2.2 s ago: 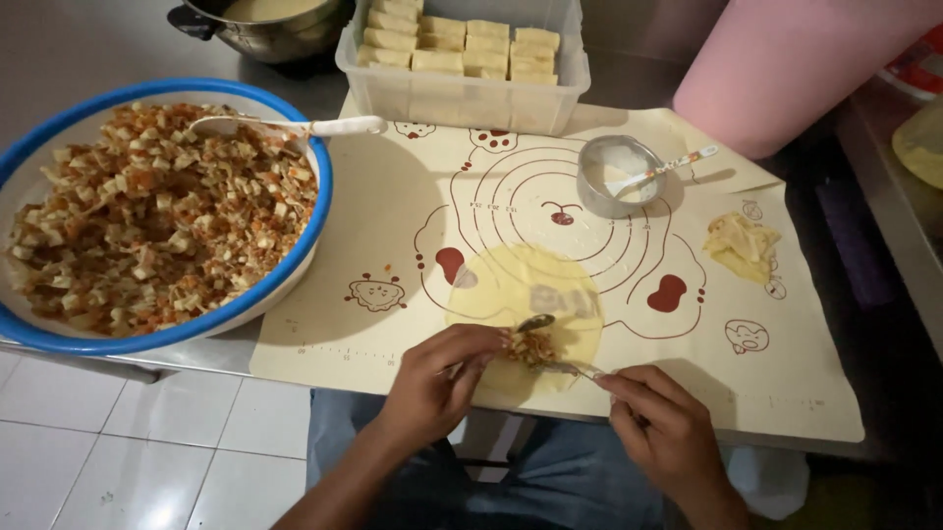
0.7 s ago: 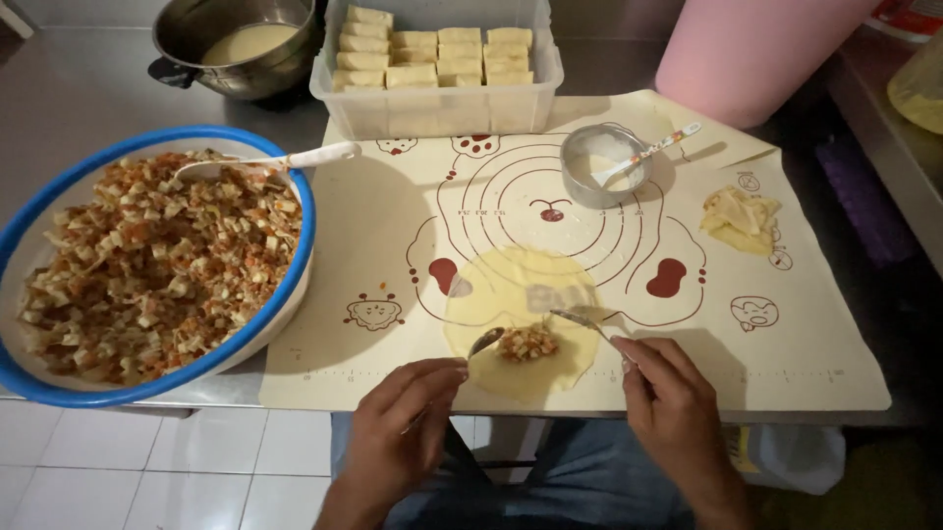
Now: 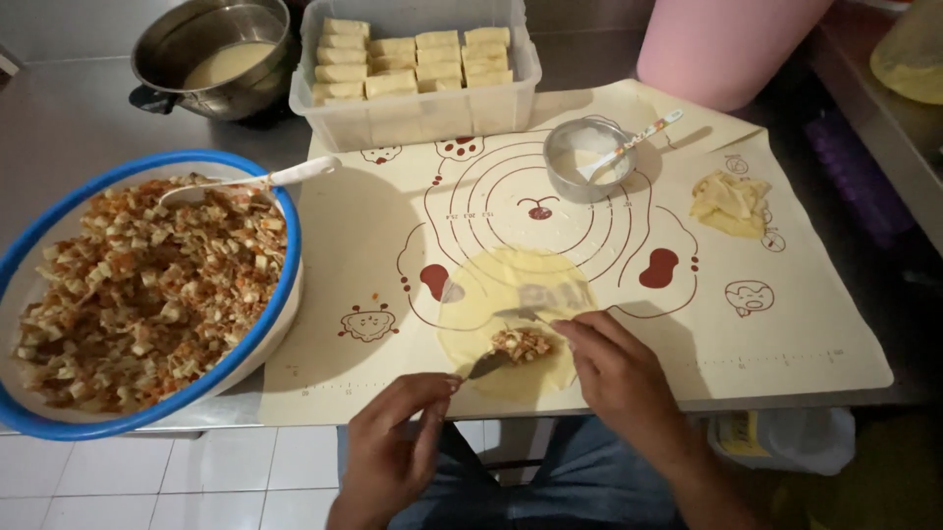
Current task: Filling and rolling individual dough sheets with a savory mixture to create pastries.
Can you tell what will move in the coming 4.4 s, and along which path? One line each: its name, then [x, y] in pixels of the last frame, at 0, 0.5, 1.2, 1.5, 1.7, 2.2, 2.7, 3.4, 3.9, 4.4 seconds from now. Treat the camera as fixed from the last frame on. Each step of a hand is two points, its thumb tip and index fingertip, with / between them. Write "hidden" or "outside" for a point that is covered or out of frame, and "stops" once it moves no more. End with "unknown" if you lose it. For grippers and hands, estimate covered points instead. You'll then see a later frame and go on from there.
metal spoon: [474, 372] [451, 353] [450, 366] [477, 366] [474, 364] [468, 388] [460, 367] [491, 338] [407, 348] [141, 337]
metal spoon: [536, 317] [572, 351] [587, 356] [563, 366] [572, 360] [569, 349] [596, 346] [539, 363] [549, 343] [258, 310]
left hand: [438, 402]/[455, 392] [413, 388]/[430, 378] [428, 410]/[432, 393] [457, 412]/[464, 396] [450, 416]/[460, 401] [433, 422]/[442, 410] [419, 416]/[430, 402] [456, 360]/[468, 357] [367, 413]/[383, 398] [149, 384]/[164, 361]
right hand: [576, 345]/[556, 321] [624, 378]/[600, 360] [620, 388]/[613, 368] [596, 400]/[585, 377] [603, 397]/[593, 369] [607, 380]/[590, 356] [610, 382]/[611, 351] [578, 396]/[562, 373] [589, 373]/[572, 351] [329, 337]/[282, 317]

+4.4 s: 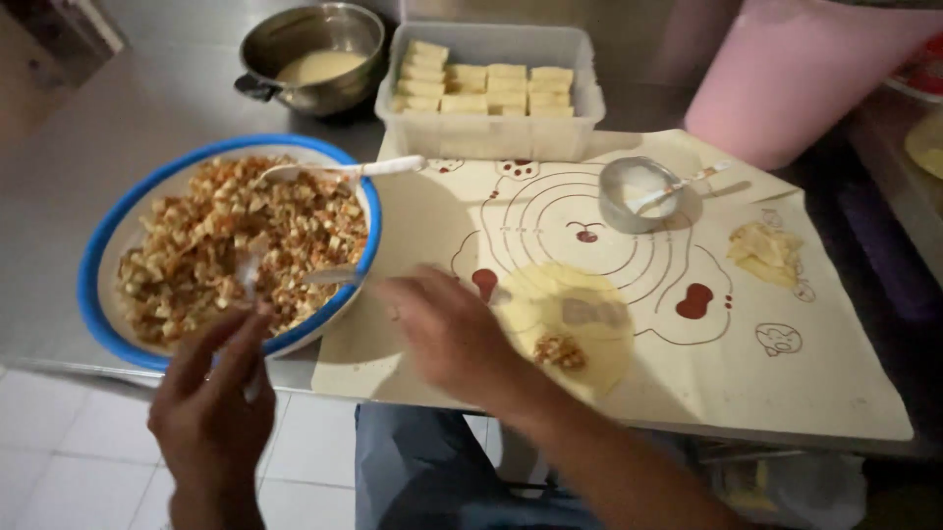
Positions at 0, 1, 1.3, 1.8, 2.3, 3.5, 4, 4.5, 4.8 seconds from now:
metal spoon: [249, 286] [257, 311] stops
metal spoon: [348, 278] [297, 320] stops
thin yellow dough sheet: [567, 325] [567, 358] [561, 354] [549, 338] [542, 336] [539, 328] [534, 319] [534, 317] [544, 317]
left hand: [246, 329]/[267, 309] [629, 340]/[631, 339] [609, 333]/[615, 343] [594, 313]/[602, 320] [545, 309]/[554, 314] [495, 312]/[541, 302] [497, 297]/[477, 305] [476, 282]/[490, 272] [490, 267]/[507, 254]
right hand: [405, 312]/[371, 286] [649, 396]/[662, 369] [608, 378]/[633, 346] [587, 382]/[599, 380] [556, 380]/[566, 375] [529, 419]/[530, 399] [504, 373]/[500, 370] [513, 374]/[508, 369] [528, 381]/[526, 376]

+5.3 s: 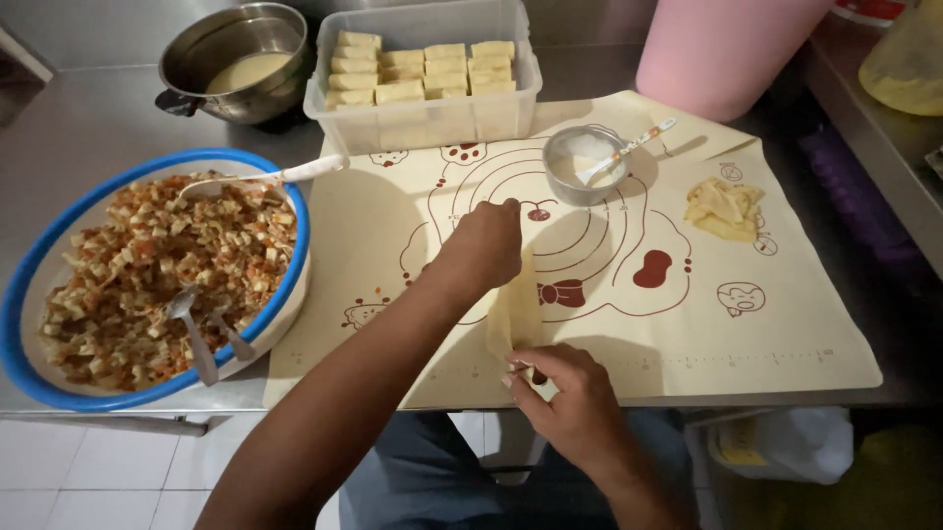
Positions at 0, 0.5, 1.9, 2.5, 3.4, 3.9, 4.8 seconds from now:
left hand: [495, 247]/[504, 234] [520, 269]/[532, 214] [484, 325]/[504, 281] [476, 324]/[494, 281] [491, 305]/[497, 258] [493, 298]/[494, 254] [477, 352]/[493, 303]
right hand: [508, 378]/[509, 356] [516, 380]/[520, 360] [557, 292]/[523, 283] [565, 292]/[528, 284] [560, 274]/[527, 260] [561, 275]/[530, 260] [566, 310]/[531, 300]

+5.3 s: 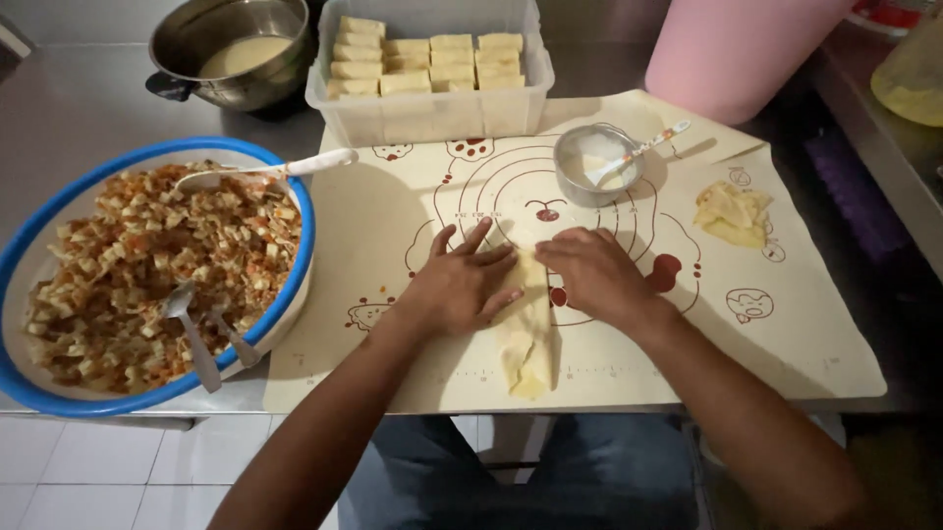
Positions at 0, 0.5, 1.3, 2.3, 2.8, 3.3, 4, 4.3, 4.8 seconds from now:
thin yellow dough sheet: [526, 322] [519, 329] [519, 329] [519, 329] [518, 329] [512, 318] [514, 307] [512, 299] [515, 294]
left hand: [514, 293]/[515, 260] [420, 203]/[419, 159] [413, 206]/[424, 180] [443, 235]/[442, 201] [482, 402]/[492, 389] [494, 381]/[504, 375] [493, 331]/[493, 331] [497, 327]/[502, 305] [505, 326]/[510, 313]
right hand: [559, 261]/[531, 258] [617, 222]/[593, 187] [593, 268]/[532, 261] [530, 260]/[480, 254] [561, 393]/[555, 382] [542, 377]/[540, 376] [523, 391]/[506, 380] [520, 358]/[514, 345] [539, 324]/[527, 304]

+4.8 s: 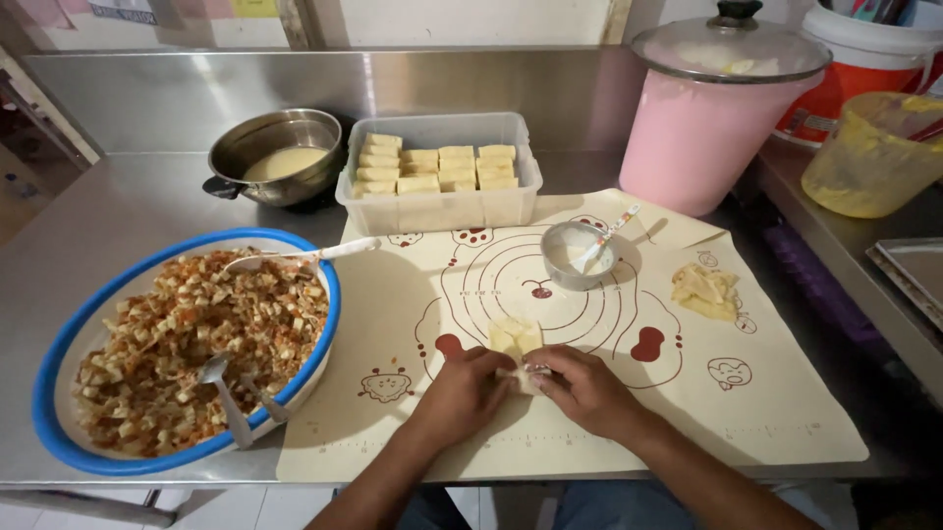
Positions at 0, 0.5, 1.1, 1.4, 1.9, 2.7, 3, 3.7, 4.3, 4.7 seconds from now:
thin yellow dough sheet: [517, 355] [520, 357] [531, 346] [526, 334] [518, 322] [518, 312] [512, 312] [515, 313] [508, 250] [456, 135]
left hand: [508, 382]/[513, 370] [510, 376]/[507, 376] [517, 349]/[515, 338] [517, 346]/[520, 328] [506, 337]/[514, 304] [479, 312]/[491, 280] [454, 291]/[460, 264] [448, 279]/[454, 256] [423, 256]/[419, 232] [444, 260]/[444, 241]
right hand: [540, 380]/[528, 362] [534, 389]/[526, 363] [534, 364]/[526, 334] [532, 348]/[526, 324] [533, 334]/[525, 310] [538, 325]/[527, 289] [518, 322]/[500, 296] [510, 328]/[494, 294] [495, 229]/[485, 236] [444, 130]/[438, 128]

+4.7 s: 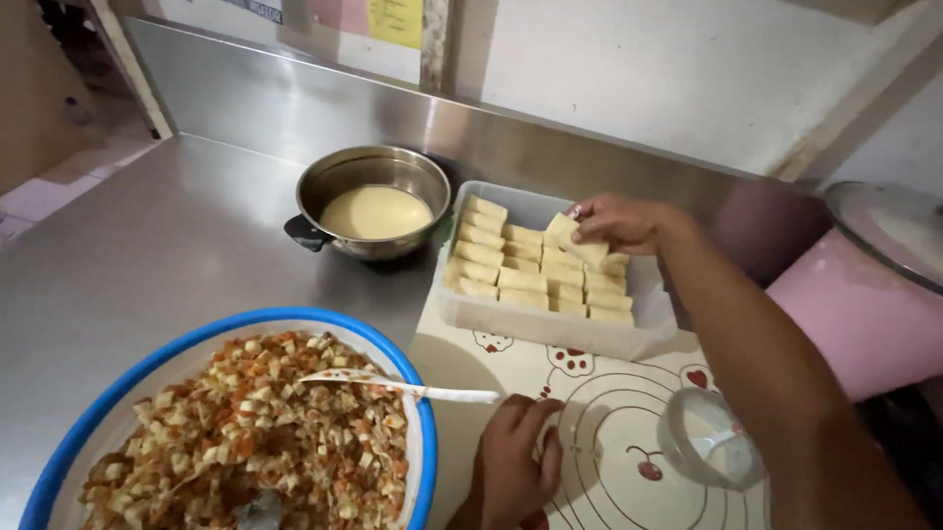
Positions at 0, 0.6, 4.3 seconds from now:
thin yellow dough sheet: [576, 240] [522, 257] hidden
right hand: [572, 240]/[564, 234] [522, 260]/[517, 261] unknown

